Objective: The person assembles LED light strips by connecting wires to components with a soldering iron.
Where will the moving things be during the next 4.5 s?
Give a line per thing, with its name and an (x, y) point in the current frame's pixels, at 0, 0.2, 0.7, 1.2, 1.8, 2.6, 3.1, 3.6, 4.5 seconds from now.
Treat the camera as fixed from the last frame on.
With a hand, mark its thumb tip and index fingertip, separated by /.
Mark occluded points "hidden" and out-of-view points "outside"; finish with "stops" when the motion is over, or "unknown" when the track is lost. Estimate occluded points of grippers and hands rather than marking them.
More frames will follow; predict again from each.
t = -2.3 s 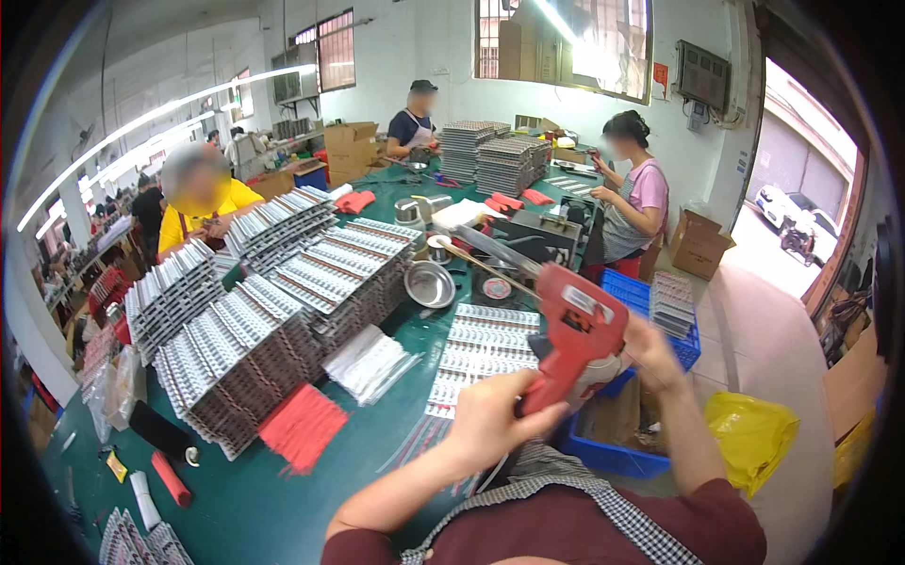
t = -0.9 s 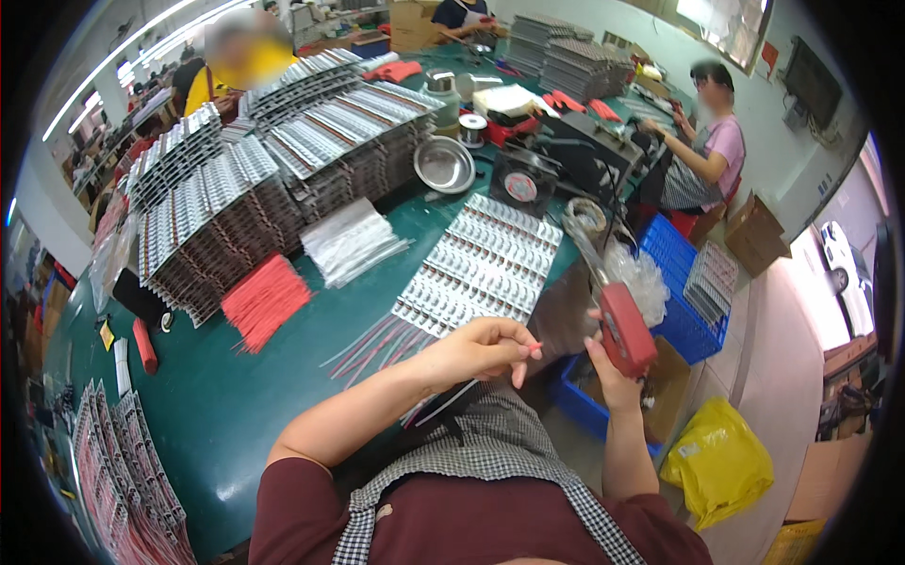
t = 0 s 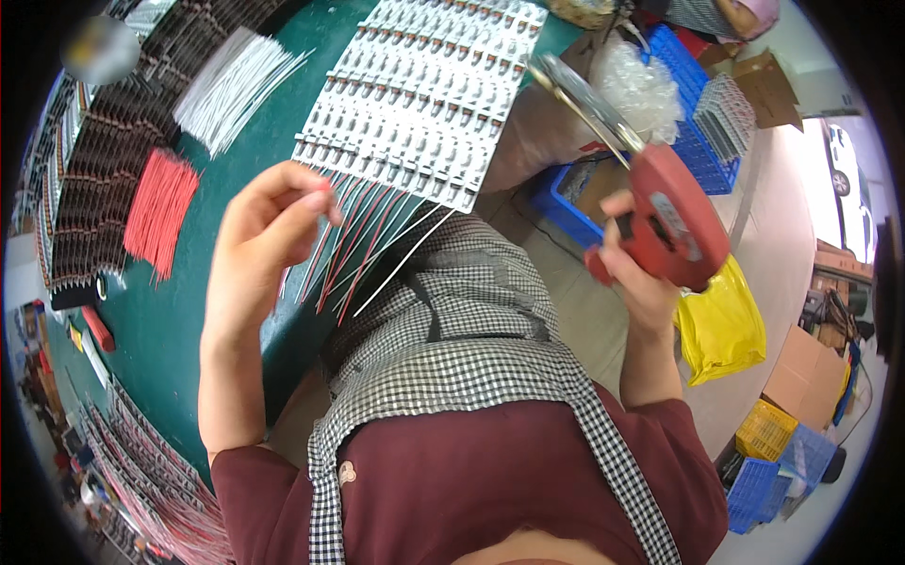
red soldering gun: (662, 205) (639, 224) (605, 274) (591, 263) (587, 271) (601, 275) (600, 283) (617, 279) (609, 295)
small bunch of red wires: (325, 189) (379, 225) (428, 218) (426, 214) (426, 213) (441, 220) (442, 220) stops
left hand: (319, 193)/(328, 189) (370, 230)/(373, 213) (399, 241)/(416, 206) (402, 243)/(417, 207) (402, 242)/(417, 208) (412, 243)/(429, 210) (414, 241)/(431, 209) (422, 237)/(433, 214) (422, 250)/(441, 219)
right hand: (592, 251)/(613, 192) (620, 274)/(613, 211) (576, 328)/(568, 265) (573, 310)/(559, 268) (561, 320)/(552, 277) (579, 325)/(565, 284) (570, 329)/(561, 292) (597, 334)/(586, 271) (584, 334)/(578, 288)

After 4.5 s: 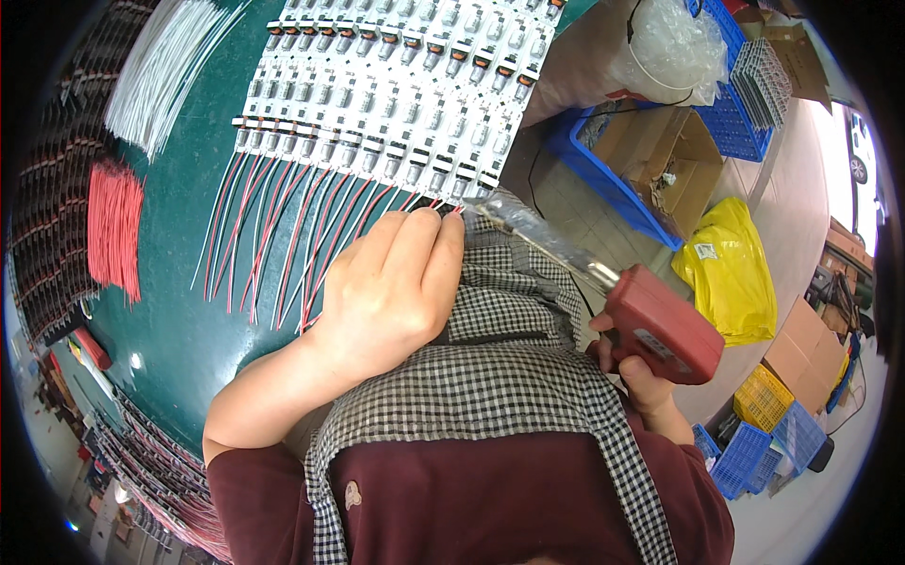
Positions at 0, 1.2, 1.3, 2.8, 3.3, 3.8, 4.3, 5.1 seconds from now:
red soldering gun: (651, 316) (655, 314) (660, 313) (781, 104) (788, 145) (776, 170) (762, 155) (754, 158)
white LED strip panel: (396, 82) (396, 82) (396, 82) (396, 20) (392, 27) stops
small bunch of red wires: (455, 210) (457, 214) (458, 213) (393, 270) stops
left hand: (424, 255)/(449, 216) (449, 248)/(463, 223) (450, 248)/(463, 224) (382, 168)/(370, 131) (357, 146)/(346, 109) (185, 41)/(174, 36) (195, 20)/(185, 21) (194, 17)/(195, 23)
right hand: (617, 366)/(613, 295) (632, 365)/(622, 306) (636, 368)/(624, 305) (764, 107)/(754, 76) (773, 156)/(764, 117) (763, 173)/(756, 137) (750, 168)/(749, 130) (742, 171)/(741, 137)

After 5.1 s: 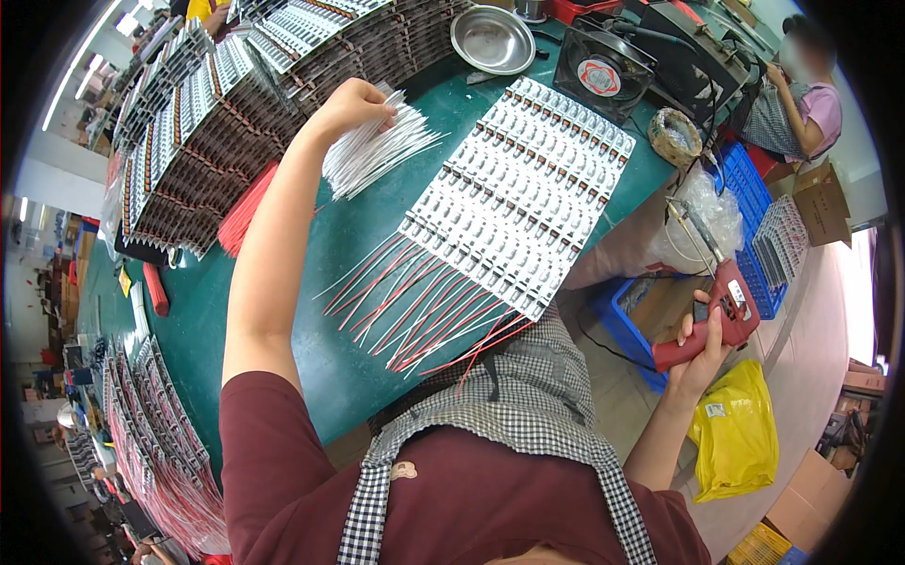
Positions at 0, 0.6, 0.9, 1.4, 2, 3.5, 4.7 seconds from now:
red soldering gun: (730, 301) (731, 302) (730, 304) (737, 305) (577, 330) (574, 186) (576, 225)
small bunch of white wires: (376, 116) (369, 112) (356, 113) (353, 189) (482, 366) (390, 222) (383, 225)
left hand: (392, 112)/(389, 116) (387, 97)/(387, 105) (370, 78)/(378, 90) (351, 168)/(371, 165) (521, 355)/(529, 361) (422, 213)/(433, 196) (420, 218)/(422, 205)
right hand: (718, 310)/(723, 288) (719, 312)/(723, 289) (718, 313)/(722, 290) (717, 317)/(724, 291) (575, 352)/(593, 294) (565, 219)/(562, 189) (545, 270)/(548, 243)

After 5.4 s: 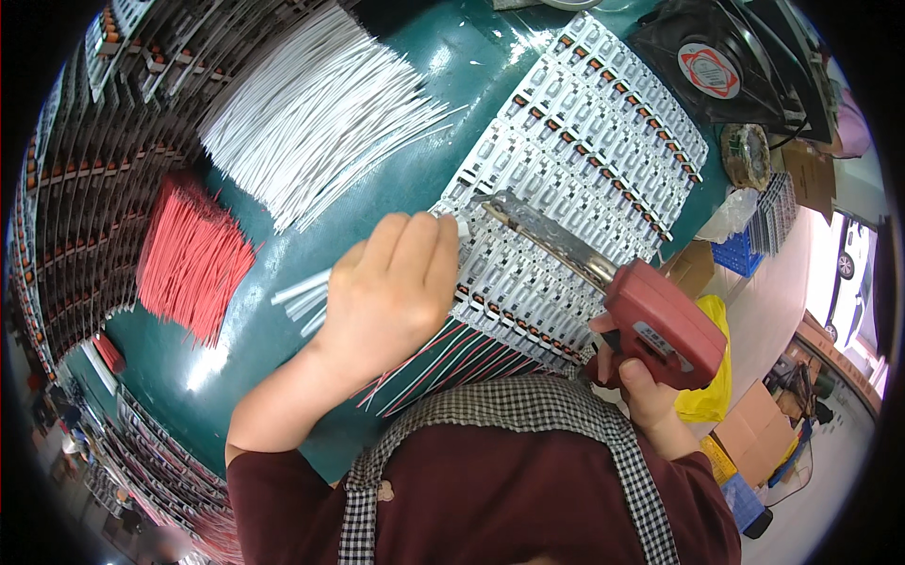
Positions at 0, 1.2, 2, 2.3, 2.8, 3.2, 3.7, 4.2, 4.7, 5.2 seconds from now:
red soldering gun: (653, 314) (628, 317) (677, 315) (662, 323) (640, 324) (631, 330) (663, 335) (643, 336) (634, 342) (657, 344)
small bunch of white wires: (371, 268) (381, 267) (374, 268) (392, 276) (397, 278) (397, 279) (392, 279) (407, 279) (409, 282) (416, 288)
left hand: (427, 258)/(438, 224) (437, 256)/(445, 226) (433, 258)/(443, 226) (450, 265)/(463, 231) (450, 255)/(459, 236) (451, 259)/(461, 234) (448, 264)/(463, 228) (461, 282)/(483, 237) (460, 286)/(481, 237) (473, 279)/(486, 246)
right hand: (622, 370)/(622, 289) (591, 376)/(610, 289) (648, 381)/(638, 299) (634, 377)/(630, 306) (608, 383)/(613, 311) (592, 385)/(601, 320) (629, 393)/(631, 318) (612, 386)/(619, 313) (590, 391)/(609, 319) (632, 396)/(630, 318)

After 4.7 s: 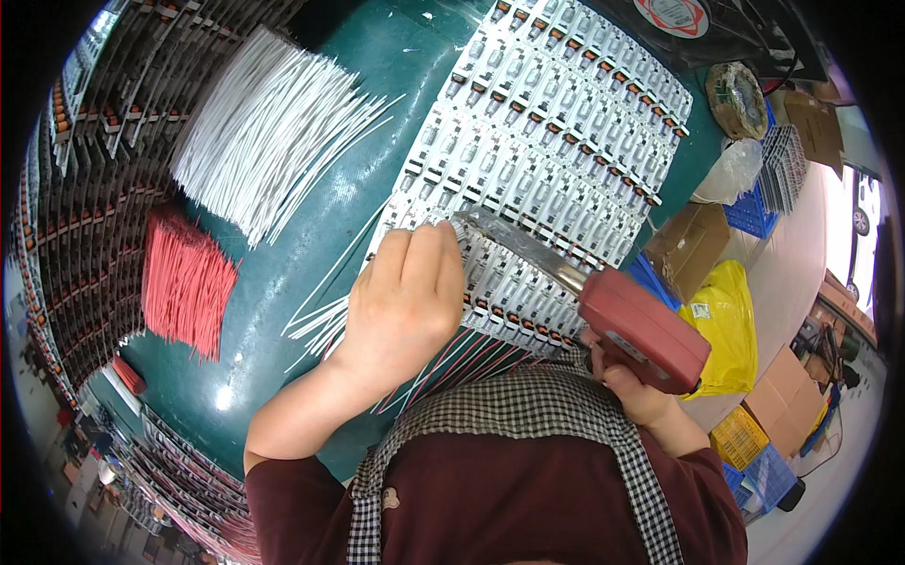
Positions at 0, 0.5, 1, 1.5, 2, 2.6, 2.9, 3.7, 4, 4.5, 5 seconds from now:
red soldering gun: (631, 321) (654, 322) (644, 322) (654, 326) (652, 329) (639, 333) (660, 339) (648, 343) (652, 346) (662, 353) (650, 351)
small bunch of white wires: (376, 280) (382, 285) (395, 288) (396, 288) (403, 286) (408, 289) (405, 287) (420, 292) (422, 292) (441, 301) (441, 302)
left hand: (430, 278)/(443, 225) (441, 270)/(449, 234) (443, 283)/(462, 231) (444, 282)/(461, 232) (464, 275)/(474, 245) (463, 271)/(474, 245) (463, 275)/(473, 245) (479, 281)/(492, 254) (480, 282)/(493, 255) (491, 289)/(507, 260) (487, 303)/(508, 256)
right hand: (586, 378)/(601, 298) (627, 383)/(624, 295) (611, 384)/(622, 290) (613, 383)/(631, 296) (628, 389)/(629, 301) (600, 381)/(615, 307) (629, 397)/(631, 314) (614, 391)/(625, 312) (610, 390)/(625, 314) (636, 397)/(640, 317) (617, 395)/(627, 324)

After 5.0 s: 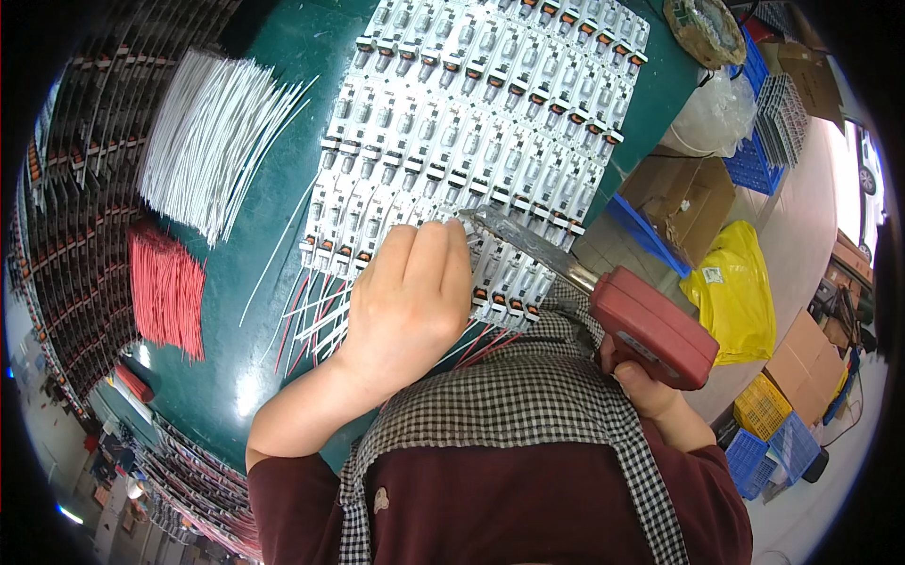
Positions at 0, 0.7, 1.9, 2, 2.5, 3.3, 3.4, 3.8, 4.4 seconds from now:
red soldering gun: (642, 319) (658, 326) (662, 333) (662, 333) (660, 338) (668, 342) (674, 342) (691, 339) (610, 333)
small bunch of white wires: (385, 280) (404, 284) (412, 286) (412, 286) (412, 282) (412, 281) (410, 281) (413, 284) (542, 355)
left hand: (438, 276)/(451, 222) (459, 255)/(465, 237) (468, 265)/(479, 240) (471, 265)/(482, 239) (465, 275)/(479, 242) (465, 274)/(480, 239) (463, 274)/(477, 239) (455, 219)/(454, 209) (561, 346)/(570, 343)
right hand: (604, 372)/(614, 289) (622, 384)/(629, 292) (640, 386)/(628, 311) (641, 385)/(626, 312) (617, 388)/(624, 317) (623, 391)/(634, 309) (649, 392)/(642, 308) (667, 392)/(665, 300) (603, 348)/(639, 307)

